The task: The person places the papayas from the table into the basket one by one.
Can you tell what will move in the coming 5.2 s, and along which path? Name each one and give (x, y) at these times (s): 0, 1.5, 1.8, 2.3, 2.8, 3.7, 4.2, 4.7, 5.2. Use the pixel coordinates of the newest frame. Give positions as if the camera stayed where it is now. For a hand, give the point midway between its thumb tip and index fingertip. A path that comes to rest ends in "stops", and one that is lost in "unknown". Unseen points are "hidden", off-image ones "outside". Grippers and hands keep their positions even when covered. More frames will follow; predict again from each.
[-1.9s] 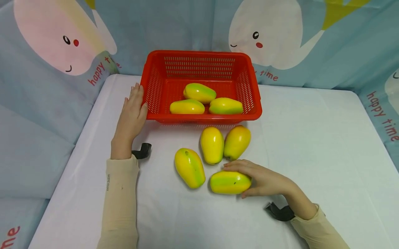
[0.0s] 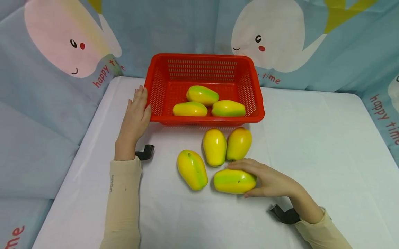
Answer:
yellow papaya with green stripe: (234, 181) (239, 159) (238, 153) (235, 144) (230, 137) (233, 114) (235, 88) (229, 76) (224, 64)
right hand: (233, 184) (237, 162) (236, 156) (234, 147) (228, 139) (231, 116) (231, 88) (226, 73) (222, 62)

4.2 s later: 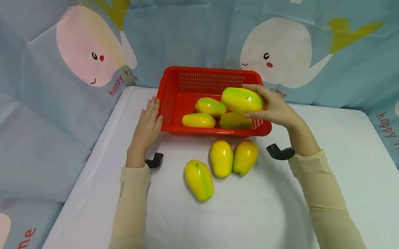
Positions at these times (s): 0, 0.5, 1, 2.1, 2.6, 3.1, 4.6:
yellow papaya with green stripe: (243, 101) (238, 90) (233, 79) (222, 81) (224, 92) (228, 99) (229, 97)
right hand: (239, 101) (236, 87) (232, 76) (219, 78) (220, 90) (222, 96) (248, 105)

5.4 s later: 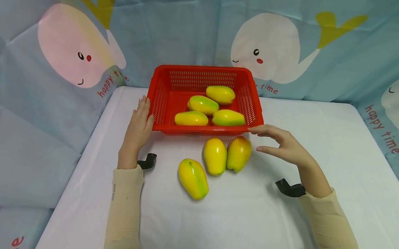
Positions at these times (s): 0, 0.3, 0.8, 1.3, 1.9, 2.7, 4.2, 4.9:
yellow papaya with orange blush: (239, 154) (239, 154) (239, 154) (239, 153) (238, 155) (235, 160) (233, 161) (235, 156)
right hand: (252, 142) (252, 146) (248, 145) (242, 145) (240, 149) (232, 152) (231, 155) (233, 150)

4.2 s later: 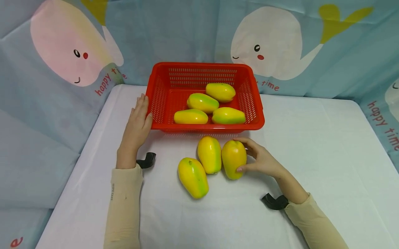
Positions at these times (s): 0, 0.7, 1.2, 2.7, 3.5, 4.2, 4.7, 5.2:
yellow papaya with orange blush: (234, 160) (235, 155) (236, 151) (225, 128) (215, 114) (208, 100) (200, 87) (185, 74)
right hand: (232, 154) (234, 149) (235, 145) (224, 121) (213, 105) (206, 91) (197, 77) (182, 65)

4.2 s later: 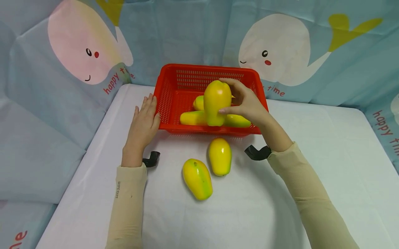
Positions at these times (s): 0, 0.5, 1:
yellow papaya with orange blush: (217, 102) (209, 90) (195, 77)
right hand: (215, 94) (206, 80) (191, 68)

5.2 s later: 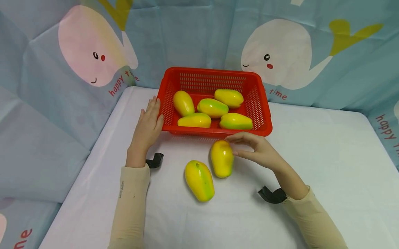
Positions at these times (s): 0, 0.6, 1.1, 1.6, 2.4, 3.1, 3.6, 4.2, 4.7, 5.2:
right hand: (227, 147) (231, 149) (230, 150) (224, 151) (213, 152) (211, 155) (212, 154) (213, 153) stops

